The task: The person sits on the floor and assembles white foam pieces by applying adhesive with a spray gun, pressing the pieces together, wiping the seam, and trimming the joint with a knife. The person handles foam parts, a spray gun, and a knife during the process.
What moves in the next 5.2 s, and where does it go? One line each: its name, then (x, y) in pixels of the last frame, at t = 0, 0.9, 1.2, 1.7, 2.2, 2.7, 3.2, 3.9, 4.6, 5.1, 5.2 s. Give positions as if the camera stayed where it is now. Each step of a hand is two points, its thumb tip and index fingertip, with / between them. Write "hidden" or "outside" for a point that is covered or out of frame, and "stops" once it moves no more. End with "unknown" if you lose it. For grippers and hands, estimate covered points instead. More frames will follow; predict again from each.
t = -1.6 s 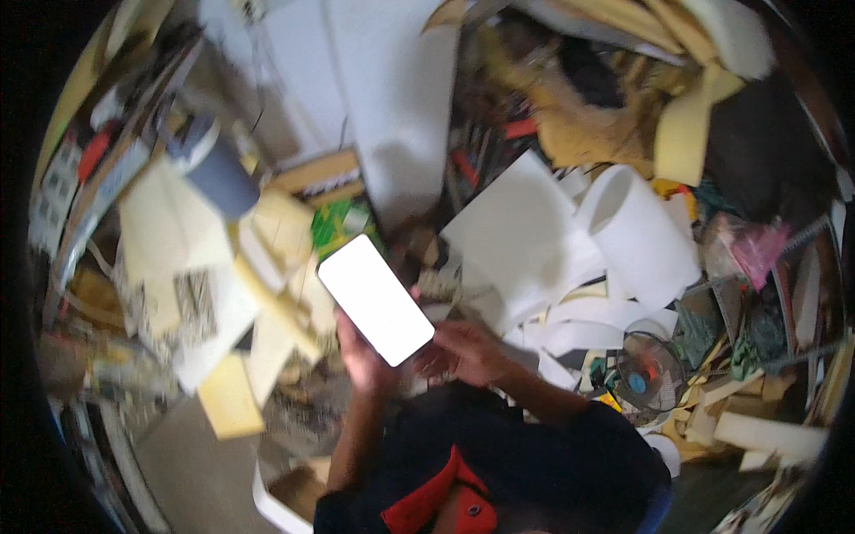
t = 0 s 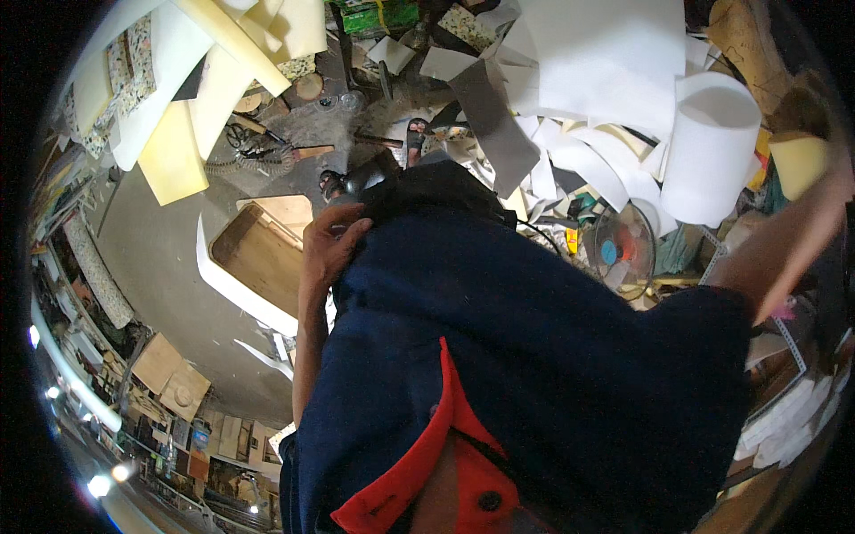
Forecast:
curved wooden frame with foam padding: (261, 254) (261, 254) (261, 254) (261, 254) (261, 254) (261, 254) (261, 254) (261, 254) (261, 254) (262, 280) (266, 277)
white foam sheet: (234, 291) (234, 291) (234, 291) (234, 291) (234, 291) (234, 291) (234, 291) (234, 291) (234, 291) (249, 296) (254, 299)
left hand: (362, 224)/(357, 208) (283, 262)/(282, 257) (277, 279)/(277, 276) (283, 276)/(283, 274) (322, 294)/(320, 284) (346, 296)/(351, 286) (329, 288)/(324, 280) (328, 337)/(333, 335) (298, 342)/(305, 348) (281, 330)/(282, 339) (279, 328)/(281, 338)
right hand: outside (330, 235)/(323, 232) (372, 260)/(366, 258) (391, 270)/(378, 259) (385, 299)/(368, 247) (417, 253)/(419, 245) (391, 213)/(394, 199) (324, 258)/(329, 256) (274, 221)/(276, 212) (243, 226)/(221, 221) (240, 224)/(230, 209)

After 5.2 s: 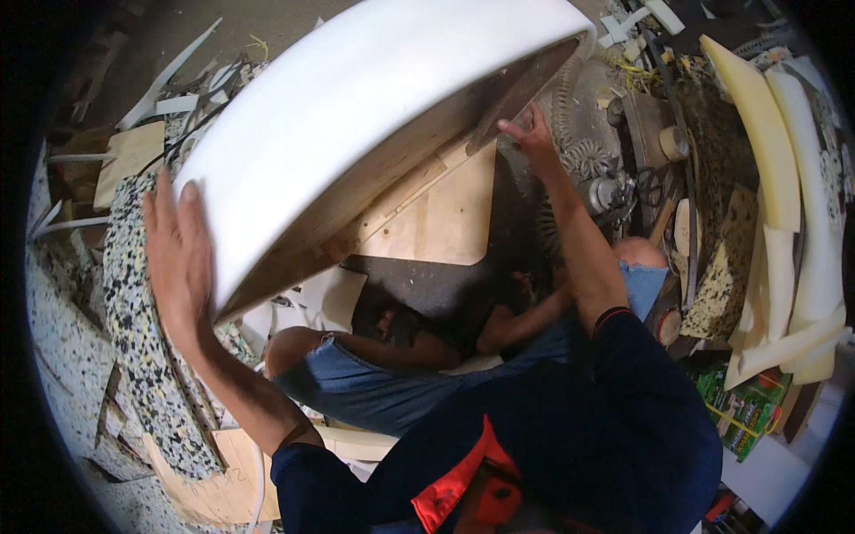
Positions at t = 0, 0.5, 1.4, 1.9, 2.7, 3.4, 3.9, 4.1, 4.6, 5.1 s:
curved wooden frame with foam padding: (394, 174) (375, 175) (336, 158) (405, 112) (415, 101) (437, 103) (446, 94) (462, 114) (453, 160) (453, 160)
white foam sheet: (354, 113) (336, 160) (178, 202) (332, 57) (254, 71) (286, 36) (276, 30) (217, 52) (119, 323) (144, 311)
left hand: (188, 186)/(159, 174) (180, 286)/(148, 264) (171, 297)/(192, 262) (320, 215)/(339, 188) (224, 243)/(236, 196) (253, 170)/(179, 158) (259, 148)/(197, 141) (232, 140)/(192, 134) (144, 314)/(155, 249) (165, 337)/(167, 262)
right hand: (506, 118)/(526, 102) (501, 127)/(484, 113) outside (567, 1)/outside (539, 61)/(514, 62) (657, 223)/(658, 220) (609, 219)/(622, 217) (599, 229)/(618, 224) (597, 232)/(617, 227) (609, 213)/(614, 216)

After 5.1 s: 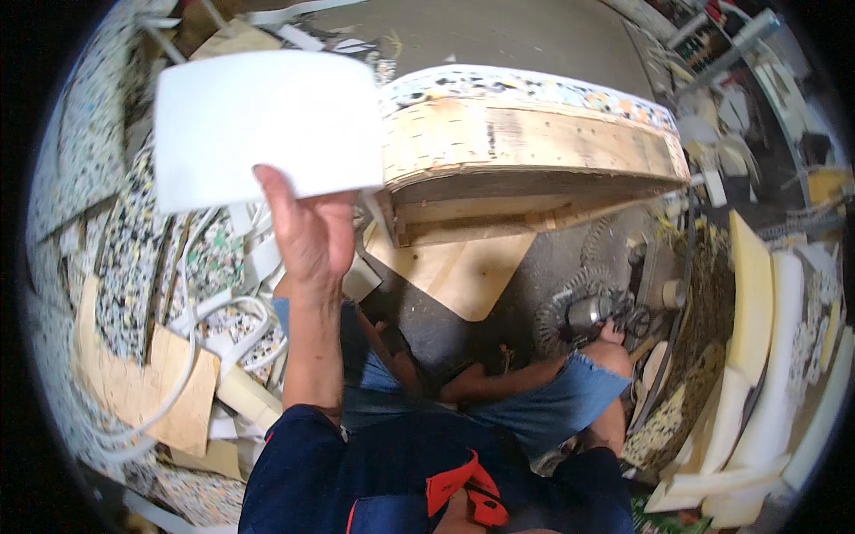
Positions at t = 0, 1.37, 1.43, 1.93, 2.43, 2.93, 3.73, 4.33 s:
white foam sheet: (267, 129) (267, 220) (268, 221) (256, 215) (260, 216) (257, 203) (267, 184) (269, 185)
metal spray gun with coiled hose: (594, 312) (484, 315) (492, 320) (512, 302) (623, 292) (686, 281) (682, 306) (666, 315)
left hand: (257, 165)/(290, 127) (280, 287)/(329, 224) (280, 284)/(329, 222) (275, 278)/(299, 212) (266, 271)/(293, 208) (253, 258)/(284, 196) (251, 238)/(284, 180) (254, 232)/(292, 168)
right hand: (603, 321)/(605, 326) (487, 353)/(507, 295) (507, 356)/(523, 296) (547, 309)/(535, 276) (700, 270)/(654, 273) (752, 249)/(717, 261) (747, 302)/(716, 294) (726, 292)/(697, 306)

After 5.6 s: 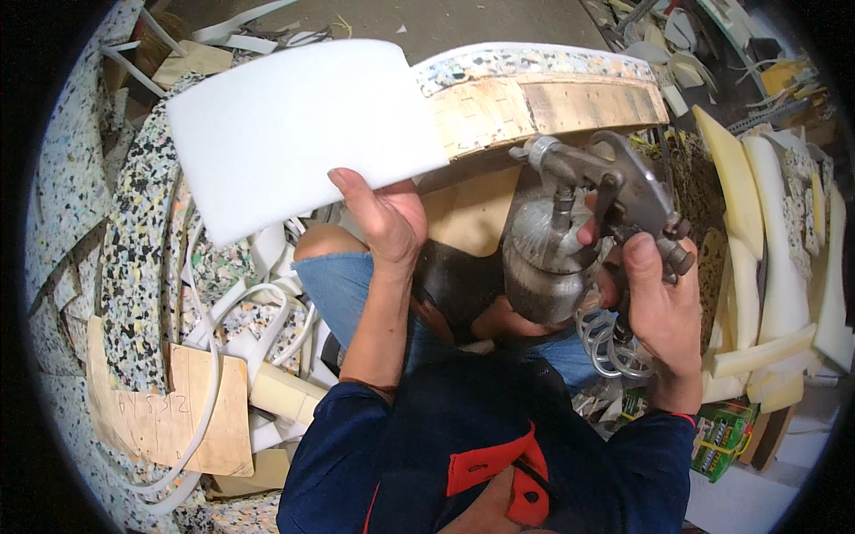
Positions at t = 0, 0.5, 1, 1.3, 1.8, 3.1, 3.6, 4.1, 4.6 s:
curved wooden frame with foam padding: (534, 107) (534, 107) (534, 107) (534, 107) (534, 107) (552, 126) (541, 126) (533, 124) (533, 126)
white foam sheet: (305, 133) (304, 127) (314, 118) (412, 2) (412, 2) (523, 76) (525, 86) (539, 83) (537, 85)
metal spray gun with coiled hose: (568, 220) (620, 210) (658, 222) (640, 223) (604, 221) (596, 227) stops
left hand: (329, 168)/(335, 123) (333, 172)/(333, 122) (324, 195)/(320, 120) (360, 198)/(346, 113) (387, 189)/(350, 108) (442, 109)/(432, 54) (452, 108)/(434, 57) (547, 108)/(530, 43) (531, 111)/(539, 63)
right hand: (626, 223)/(594, 206) (669, 202)/(631, 192) (692, 221)/(662, 208) (647, 221)/(645, 217) (597, 222)/(610, 222) outside (602, 30)/(617, 36) (584, 37)/(597, 41) (587, 51)/(595, 54)

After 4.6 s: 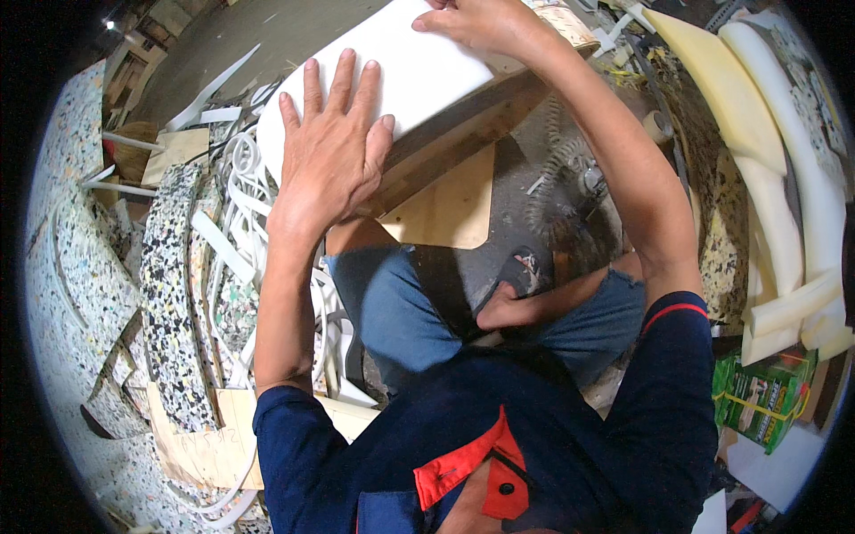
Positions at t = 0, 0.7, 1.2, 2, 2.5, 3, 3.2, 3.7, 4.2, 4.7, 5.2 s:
curved wooden frame with foam padding: (434, 113) (452, 113) (456, 75) (451, 80) (419, 100) (415, 107) (377, 126) (364, 135) (435, 105) (436, 111) (397, 111)
white foam sheet: (394, 80) (392, 77) (370, 75) (341, 119) (349, 114) (384, 92) (338, 130) (343, 115) (364, 97) (339, 144) (266, 119)
left hand: (377, 117)/(368, 63) (419, 128)/(408, 73) (396, 150)/(398, 83) (378, 20)/(358, 41) (215, 108)/(204, 107) (263, 172)/(271, 151) (285, 156)/(280, 142) (287, 135)/(278, 130) (260, 154)/(274, 138) (256, 198)/(250, 191) (195, 147)/(225, 134)
right hand: (423, 15)/(446, 10) (434, 20)/(442, 18) (337, 142)/(386, 40) (338, 108)/(393, 27) (361, 88)/(407, 17) (263, 204)/(261, 119) (339, 114)/(318, 58) (299, 172)/(276, 116) (654, 38)/(628, 48) (548, 60)/(532, 66) (547, 107)/(527, 111)

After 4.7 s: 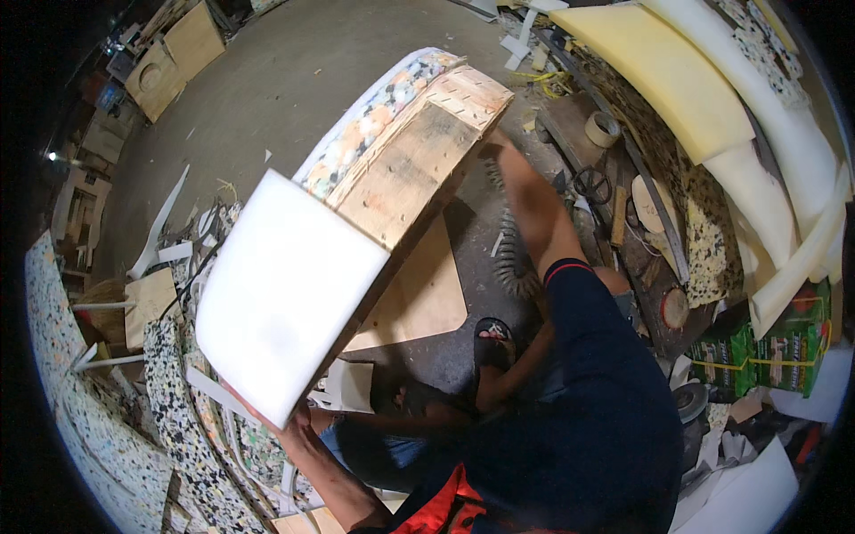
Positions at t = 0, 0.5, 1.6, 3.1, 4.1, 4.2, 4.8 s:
curved wooden frame with foam padding: (367, 220) (327, 236) (315, 239) (304, 269) (299, 281) (298, 276) (327, 255)
white foam sheet: (287, 294) (209, 290) (201, 261) (219, 279) (219, 291) (219, 285) (201, 298)
metal spray gun with coiled hose: hidden hidden (555, 213) (334, 400) (367, 430) (364, 423) (576, 344)
left hand: (236, 383)/(227, 366) (160, 335)/(180, 309) (160, 343)/(164, 327) (168, 353)/(177, 337) (173, 365)/(177, 346) (173, 364)/(176, 345) (168, 374)/(171, 352)
right hand: (465, 108)/(451, 118) (481, 165)/(461, 173) (547, 219)/(561, 220) (355, 381)/(356, 357) (382, 377)/(386, 365) (387, 376)/(391, 363) (666, 269)/(597, 272)

